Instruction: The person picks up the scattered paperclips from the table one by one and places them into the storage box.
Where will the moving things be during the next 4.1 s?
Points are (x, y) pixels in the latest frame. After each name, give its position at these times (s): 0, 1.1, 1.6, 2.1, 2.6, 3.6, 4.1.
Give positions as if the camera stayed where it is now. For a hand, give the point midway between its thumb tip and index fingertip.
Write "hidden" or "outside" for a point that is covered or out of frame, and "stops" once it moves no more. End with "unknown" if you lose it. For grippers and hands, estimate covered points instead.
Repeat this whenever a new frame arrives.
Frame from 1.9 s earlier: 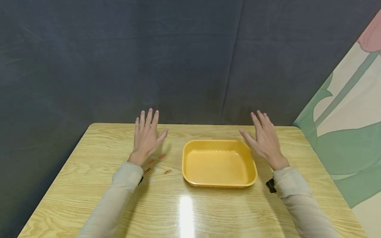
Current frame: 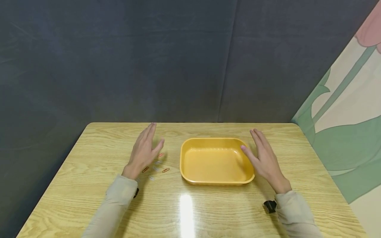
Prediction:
left hand: (163, 131) (165, 138) (166, 141) (167, 144) (168, 147) (172, 162) (172, 170)
right hand: (251, 138) (246, 150) (244, 153) stops

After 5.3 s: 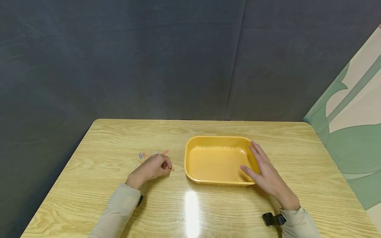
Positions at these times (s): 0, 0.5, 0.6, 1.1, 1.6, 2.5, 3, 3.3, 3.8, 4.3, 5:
dark red paperclip: (171, 169) (172, 170) (172, 170) (172, 166) (173, 159) (179, 154) (189, 152) (194, 152) (203, 153) (207, 158) (209, 161)
left hand: (174, 171) (173, 172) (174, 172) (175, 168) (177, 161) (183, 155) (192, 154) (197, 154) (205, 155) (210, 159) (211, 161)

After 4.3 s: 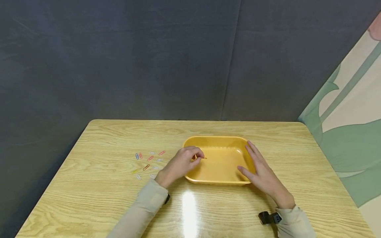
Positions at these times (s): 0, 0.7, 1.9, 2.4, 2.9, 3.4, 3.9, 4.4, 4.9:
dark red paperclip: (204, 158) (206, 161) (202, 166) stops
left hand: (207, 158) (208, 161) (209, 158) (202, 154) (190, 152) (181, 152) (175, 157) (171, 159) (166, 164)

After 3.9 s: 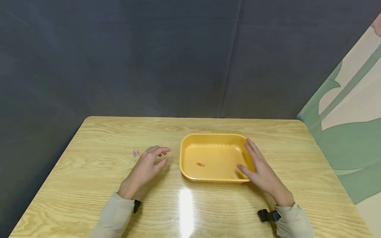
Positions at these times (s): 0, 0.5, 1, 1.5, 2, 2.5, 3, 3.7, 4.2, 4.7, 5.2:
white paperclip: (150, 175) (150, 175) (150, 175) (150, 175) (150, 175) (150, 175) (151, 174) (154, 171) (155, 168) (159, 165) (165, 162)
left hand: (173, 155) (170, 157) (164, 163) (160, 168) (157, 172) (155, 175) (155, 175) (156, 172) (160, 169) (163, 167) (168, 164)

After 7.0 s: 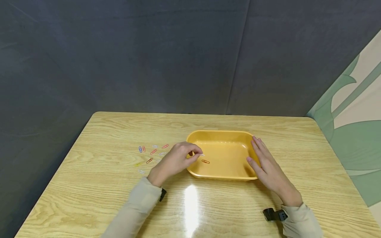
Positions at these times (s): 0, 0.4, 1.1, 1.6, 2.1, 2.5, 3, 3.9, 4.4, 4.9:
white paperclip: (201, 155) (206, 156) (212, 158) stops
left hand: (205, 155) (210, 157) (216, 159) (216, 160) (214, 160) (214, 160) (216, 159) (212, 156) (201, 152) (188, 152)

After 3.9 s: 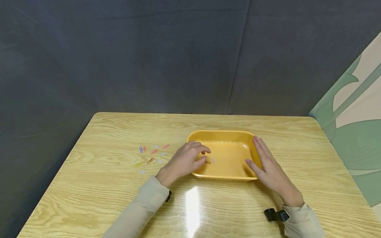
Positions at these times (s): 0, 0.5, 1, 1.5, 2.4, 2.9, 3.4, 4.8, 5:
left hand: (213, 156) (201, 153) (189, 152) (177, 153) (162, 159) (156, 165) (153, 168) (145, 173) (145, 173)

